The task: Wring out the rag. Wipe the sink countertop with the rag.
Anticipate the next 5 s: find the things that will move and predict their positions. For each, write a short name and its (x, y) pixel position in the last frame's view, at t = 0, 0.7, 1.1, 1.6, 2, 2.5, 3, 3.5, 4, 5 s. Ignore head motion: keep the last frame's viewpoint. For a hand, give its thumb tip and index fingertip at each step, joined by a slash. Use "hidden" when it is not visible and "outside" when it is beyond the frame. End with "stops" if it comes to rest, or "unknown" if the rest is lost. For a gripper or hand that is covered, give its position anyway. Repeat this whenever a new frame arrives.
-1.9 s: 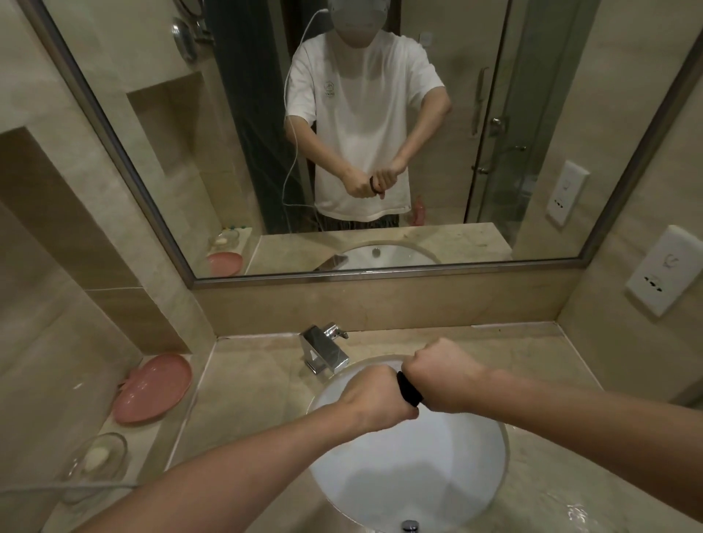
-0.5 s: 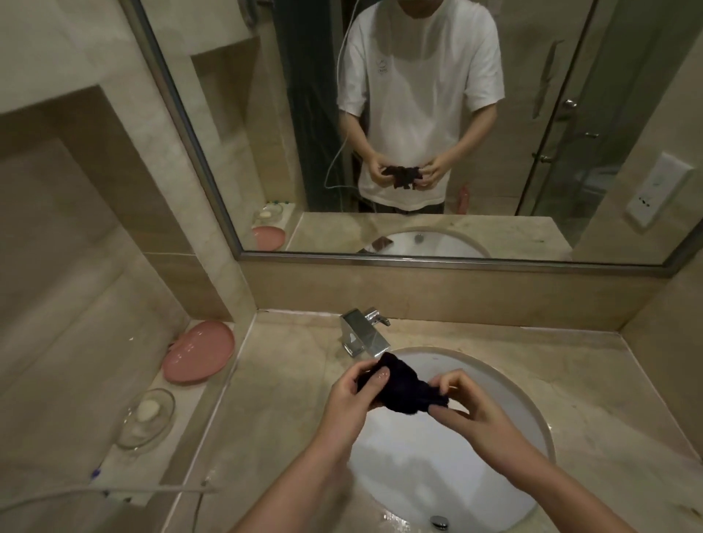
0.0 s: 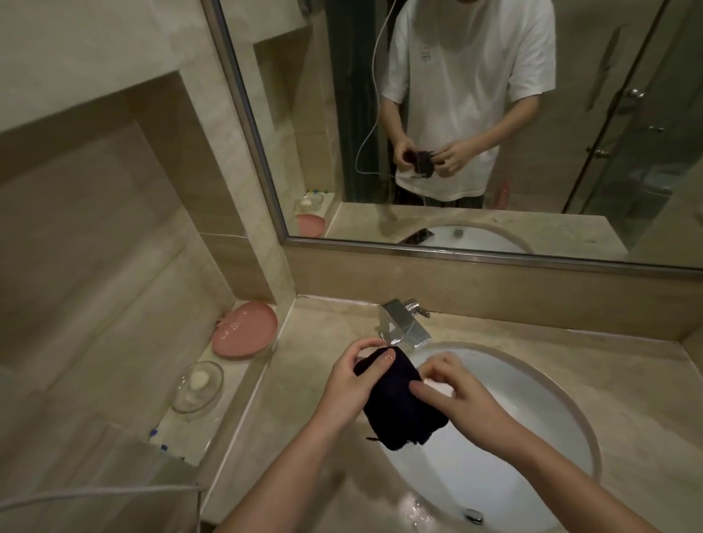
dark purple rag: (398, 401) (379, 386) (357, 431) (313, 467) (320, 450) (319, 413) (327, 358) (345, 342) (348, 348) (296, 384)
left hand: (394, 351)/(391, 343) (382, 421)/(373, 380) (349, 409)/(335, 422) (303, 426)/(296, 427) (308, 442)/(311, 427) (311, 402)/(306, 383) (318, 346)/(313, 329) (335, 334)/(336, 319) (339, 342)/(339, 325) (284, 379)/(274, 364)
right hand: (411, 384)/(419, 392) (401, 361)/(400, 369) (388, 410)/(389, 398) (348, 438)/(354, 440) (331, 443)/(330, 419) (324, 408)/(325, 381) (332, 361)/(332, 339) (353, 335)/(362, 320) (355, 344)/(366, 329) (302, 382)/(303, 364)

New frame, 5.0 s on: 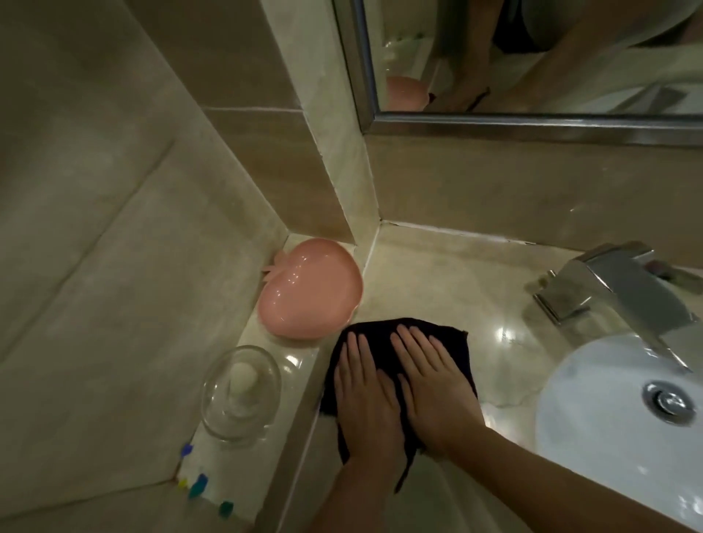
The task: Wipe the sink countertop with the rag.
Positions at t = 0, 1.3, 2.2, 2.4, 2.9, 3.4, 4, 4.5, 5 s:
dark purple rag: (393, 376) (476, 409) (452, 429) (401, 467) outside outside outside outside outside
left hand: (374, 370)/(355, 340) (457, 400)/(443, 357) (428, 414)/(413, 375) (381, 463)/(370, 415) outside/(428, 491) outside/(563, 522) outside outside outside
right hand: (403, 375)/(401, 340) (494, 416)/(506, 377) (461, 424)/(467, 380) (414, 460)/(423, 412) outside/(489, 511) outside outside outside outside

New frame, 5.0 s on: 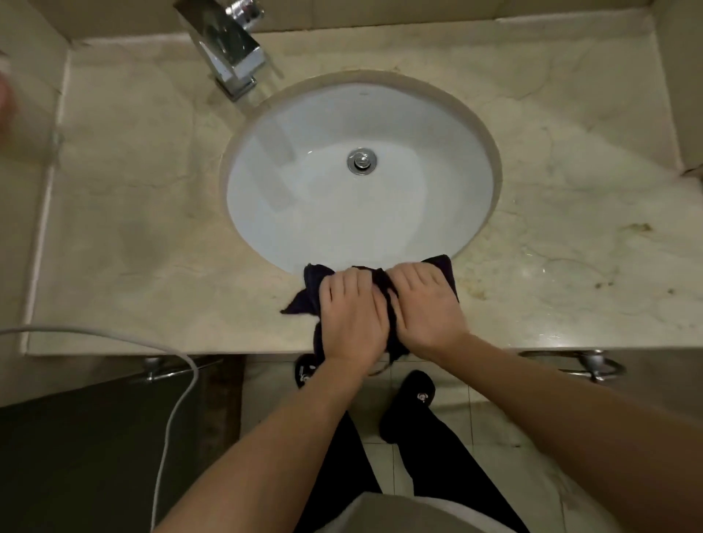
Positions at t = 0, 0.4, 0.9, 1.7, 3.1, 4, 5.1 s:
dark purple rag: (387, 302) (428, 278) (449, 295) (492, 278) (629, 217) (661, 232) (637, 302)
left hand: (367, 289)/(364, 289) (407, 258)/(406, 275) (435, 297)/(417, 272) (485, 277)/(465, 241) (623, 213)/(606, 171) (666, 226)/(662, 183) (587, 324)/(605, 294)
right hand: (393, 291)/(391, 284) (432, 251)/(433, 259) (461, 302)/(453, 261) (507, 288)/(504, 250) (640, 224)/(638, 189) (683, 240)/outside (648, 280)/(650, 269)

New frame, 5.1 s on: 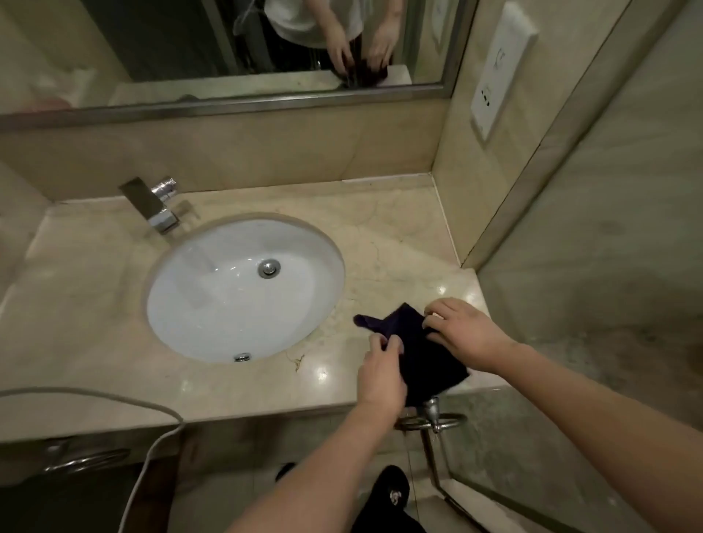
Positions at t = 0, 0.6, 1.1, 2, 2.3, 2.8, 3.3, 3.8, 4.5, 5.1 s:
dark purple rag: (423, 354) (380, 334) (377, 301) (409, 301) (411, 246) (404, 214) (412, 220) (344, 214) (335, 212) (345, 217)
left hand: (391, 374)/(399, 350) (358, 321)/(365, 306) (370, 304)/(366, 282) (401, 300)/(394, 280) (405, 240)/(401, 226) (398, 214)/(394, 200) (345, 244)/(332, 238) (334, 243)/(334, 241) (335, 245)/(337, 242) (274, 250)/(276, 242)
right hand: (430, 338)/(430, 330) (396, 318)/(401, 294) (380, 304)/(388, 284) (415, 300)/(421, 285) (413, 249)/(424, 236) (413, 211)/(421, 200) (394, 214)/(420, 206) (329, 219)/(331, 204) (322, 218)/(322, 205) (328, 218)/(341, 205)

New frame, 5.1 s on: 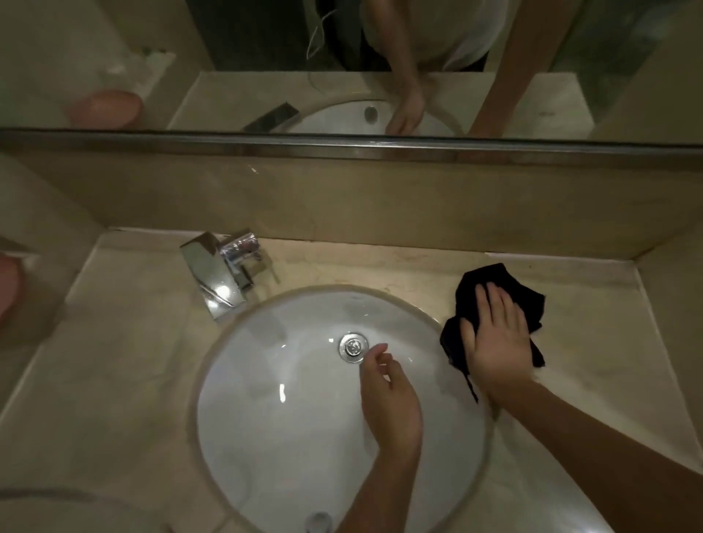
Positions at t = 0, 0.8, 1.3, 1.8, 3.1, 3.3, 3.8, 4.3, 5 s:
dark purple rag: (491, 319) (289, 281) (413, 285) (246, 332) (553, 529) (659, 524) (592, 408) (609, 300) (508, 375)
left hand: (383, 362)/(386, 348) (279, 362)/(263, 333) (265, 357)/(257, 331) (200, 414)/(172, 370) (538, 477)/(531, 481) (521, 469)/(519, 450) (476, 438)/(487, 433) (478, 437)/(496, 440) (473, 436)/(493, 443)
right hand: (467, 317)/(482, 294) (266, 303)/(273, 281) (389, 299)/(404, 272) (232, 347)/(242, 320) (567, 506)/(571, 480) (658, 493)/(692, 473) (542, 405)/(558, 373) (582, 293)/(598, 278) (484, 403)/(469, 371)

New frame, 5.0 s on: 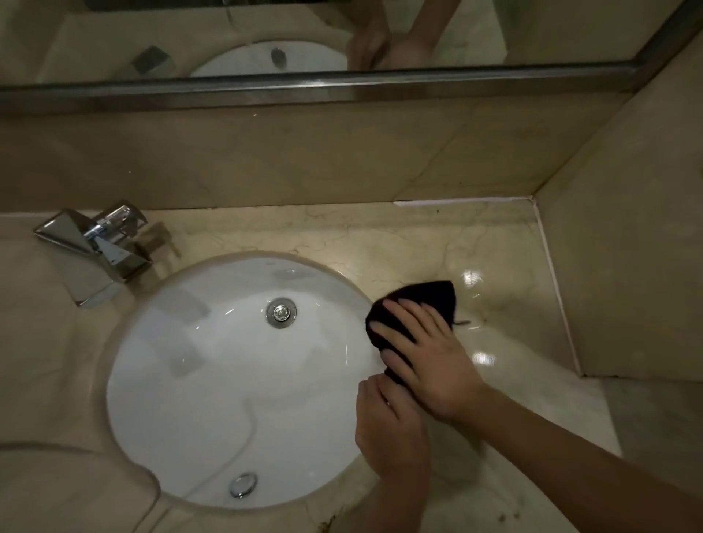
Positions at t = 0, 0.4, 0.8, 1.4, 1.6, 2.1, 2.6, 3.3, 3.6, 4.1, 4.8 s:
dark purple rag: (411, 321) (460, 244) (480, 261) (545, 439) (420, 425) (503, 513) (576, 478) (489, 422) outside outside (346, 511)
left hand: (377, 383)/(396, 386) (382, 375)/(398, 380) (380, 380)/(398, 378) (387, 434)/(388, 406) (379, 434)/(374, 404) (399, 520)/(384, 468) outside/(397, 491) outside/(299, 511) outside outside outside
right hand: (387, 351)/(376, 323) (423, 243)/(448, 223) (451, 262)/(460, 238) (504, 431)/(528, 400) (393, 442)/(391, 398) (462, 520)/(468, 473) (542, 474)/(543, 432) (451, 420)/(463, 382) outside/(227, 522) outside/(277, 506) (318, 520)/(344, 470)

